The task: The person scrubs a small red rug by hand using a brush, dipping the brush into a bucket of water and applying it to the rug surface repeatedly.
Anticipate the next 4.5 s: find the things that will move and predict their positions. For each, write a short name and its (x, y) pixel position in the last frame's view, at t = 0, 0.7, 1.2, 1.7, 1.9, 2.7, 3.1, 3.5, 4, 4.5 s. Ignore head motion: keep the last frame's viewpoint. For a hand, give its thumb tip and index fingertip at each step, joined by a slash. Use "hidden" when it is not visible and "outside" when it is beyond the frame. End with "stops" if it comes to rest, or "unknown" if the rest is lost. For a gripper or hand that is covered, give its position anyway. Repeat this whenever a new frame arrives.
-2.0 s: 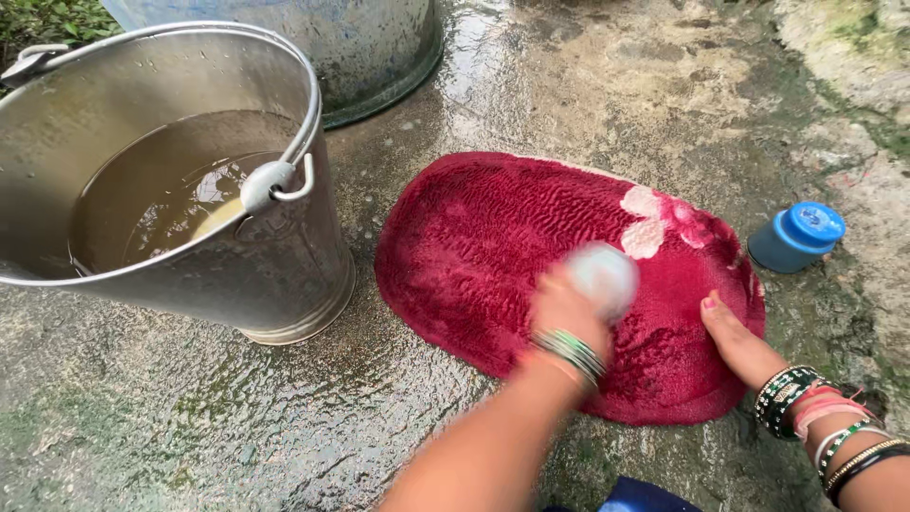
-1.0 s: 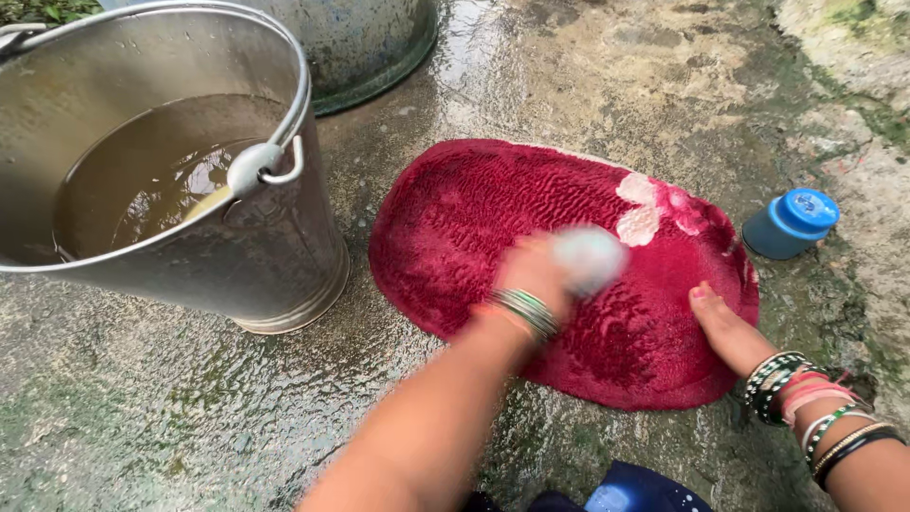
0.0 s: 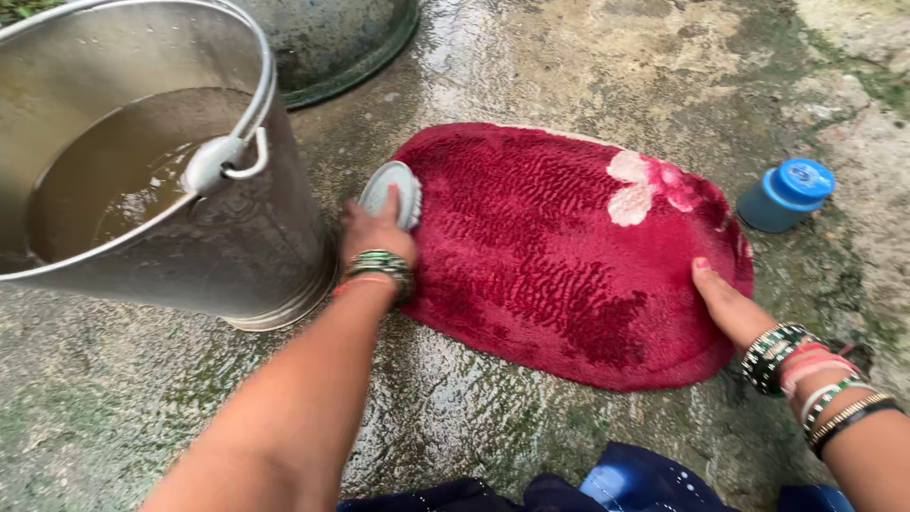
pale blue oval scrub brush: (390, 199) (418, 204) (640, 296) (569, 238) (661, 301) (640, 253) (479, 187) (565, 230) (650, 293) (411, 198)
left hand: (401, 230)/(391, 183) (426, 237)/(431, 196) (611, 317)/(625, 293) (563, 267)/(515, 234) (642, 319)/(642, 300) (612, 280)/(608, 259) (485, 219)/(459, 190) (545, 266)/(537, 244) (645, 319)/(627, 288) (424, 233)/(390, 198)
right hand: (704, 268)/(699, 263) (637, 288)/(654, 267) (668, 260)/(672, 257) (658, 246)/(668, 243) (670, 222)/(677, 219) (659, 179)/(673, 170) (657, 203)/(666, 199) (647, 208)/(657, 201) (630, 206)/(643, 197) (646, 230)/(657, 222)

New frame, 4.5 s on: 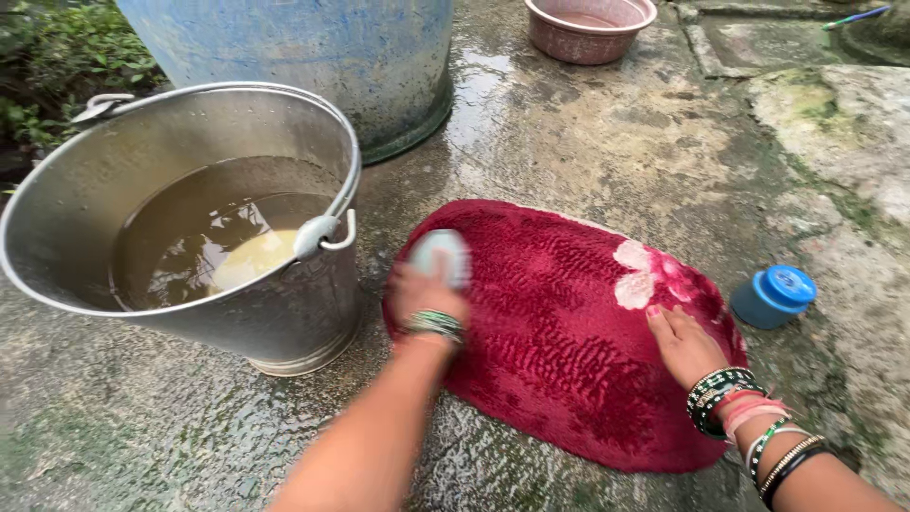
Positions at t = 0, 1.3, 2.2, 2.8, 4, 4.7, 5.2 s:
pale blue oval scrub brush: (439, 262) (413, 256) (484, 258) (408, 258) (584, 310) (641, 352) (537, 279)
left hand: (448, 295)/(420, 259) (416, 275)/(415, 240) (483, 289)/(468, 252) (417, 281)/(418, 236) (563, 340)/(590, 305) (613, 376)/(639, 347) (534, 320)/(508, 275)
right hand: (653, 314)/(662, 307) (665, 356)/(658, 336) (654, 348)/(654, 331) (663, 351)/(666, 338) (671, 357)/(675, 345) (676, 339)/(682, 319) (672, 343)/(683, 329)

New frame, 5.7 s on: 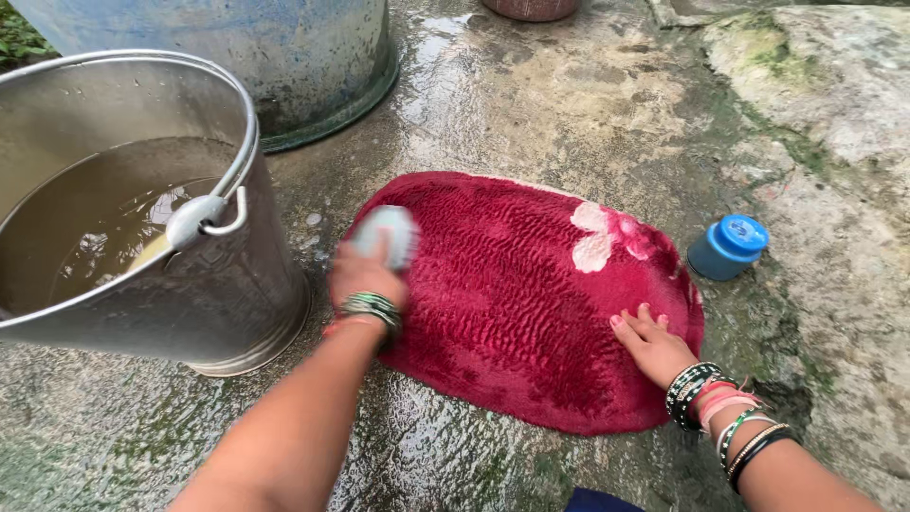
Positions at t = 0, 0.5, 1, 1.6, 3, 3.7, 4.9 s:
pale blue oval scrub brush: (382, 239) (601, 327) (485, 254) (376, 237) (387, 237) (440, 252) (605, 317)
left hand: (393, 267)/(390, 223) (572, 354)/(600, 319) (481, 296)/(480, 249) (384, 264)/(373, 225) (391, 269)/(387, 227) (426, 287)/(438, 254) (590, 357)/(608, 303)
right hand: (617, 328)/(625, 312) (656, 308)/(650, 304) (644, 315)/(641, 304) (640, 319)/(635, 302) (640, 314)/(646, 304) (639, 314)/(657, 302) (650, 308)/(653, 298)

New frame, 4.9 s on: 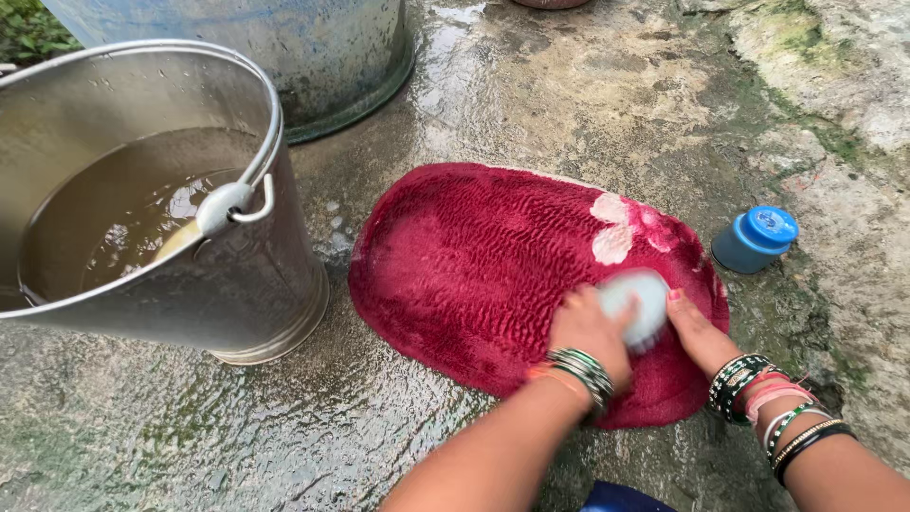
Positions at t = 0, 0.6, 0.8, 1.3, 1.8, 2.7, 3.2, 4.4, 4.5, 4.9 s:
pale blue oval scrub brush: (630, 309) (482, 237) (639, 329) (415, 228) (464, 247) (377, 223) (561, 279) (553, 263) (628, 314) (395, 230)
left hand: (614, 349)/(634, 294) (484, 273)/(476, 227) (608, 355)/(632, 310) (431, 258)/(405, 218) (467, 285)/(452, 252) (385, 243)/(352, 209) (538, 312)/(513, 263) (544, 304)/(548, 254) (610, 340)/(635, 307) (399, 260)/(394, 218)

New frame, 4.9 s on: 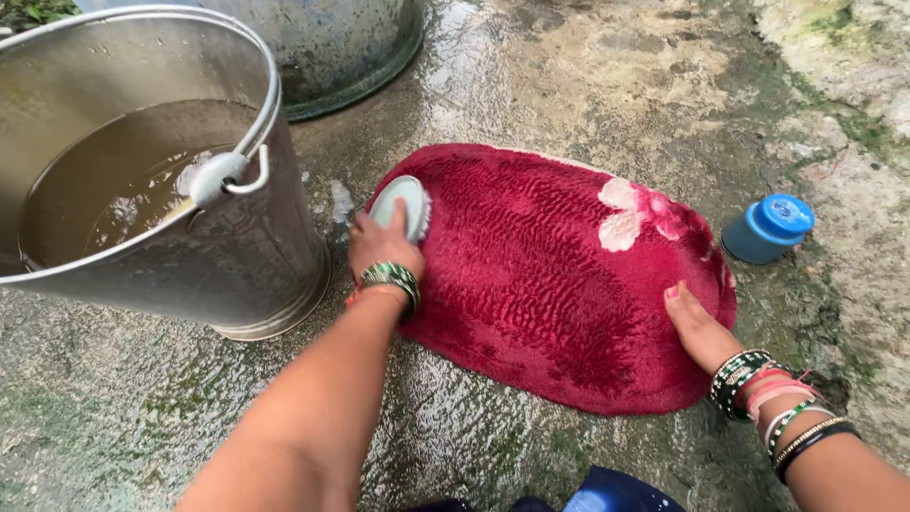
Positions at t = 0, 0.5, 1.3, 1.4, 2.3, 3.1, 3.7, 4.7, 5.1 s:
pale blue oval scrub brush: (400, 210) (607, 286) (561, 263) (465, 225) (398, 209) (402, 205) (386, 209) (543, 252) (440, 225)
left hand: (403, 241)/(399, 198) (579, 316)/(605, 278) (538, 292)/(554, 268) (454, 258)/(459, 224) (410, 236)/(402, 197) (407, 233)/(395, 194) (391, 237)/(386, 201) (530, 295)/(486, 248) (434, 266)/(434, 221)

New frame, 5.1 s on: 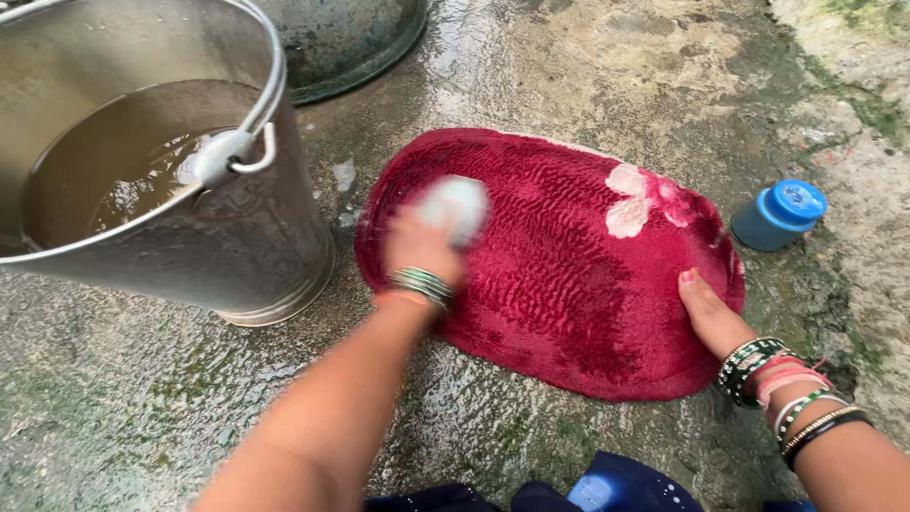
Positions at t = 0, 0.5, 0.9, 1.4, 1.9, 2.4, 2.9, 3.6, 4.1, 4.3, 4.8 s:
pale blue oval scrub brush: (451, 212) (652, 308) (389, 192) (586, 259) (594, 243) (382, 192) (574, 252) (614, 267) (542, 216) (640, 284) (472, 196)
left hand: (444, 253)/(445, 208) (628, 328)/(658, 297) (404, 218)/(392, 181) (560, 297)/(577, 251) (580, 286)/(580, 240) (396, 217)/(383, 176) (564, 261)/(541, 245) (586, 296)/(605, 259) (532, 253)/(514, 225) (613, 311)/(636, 271) (475, 229)/(460, 194)
right hand: (684, 295)/(678, 273) (695, 277)/(688, 274) (684, 281)/(683, 274) unknown

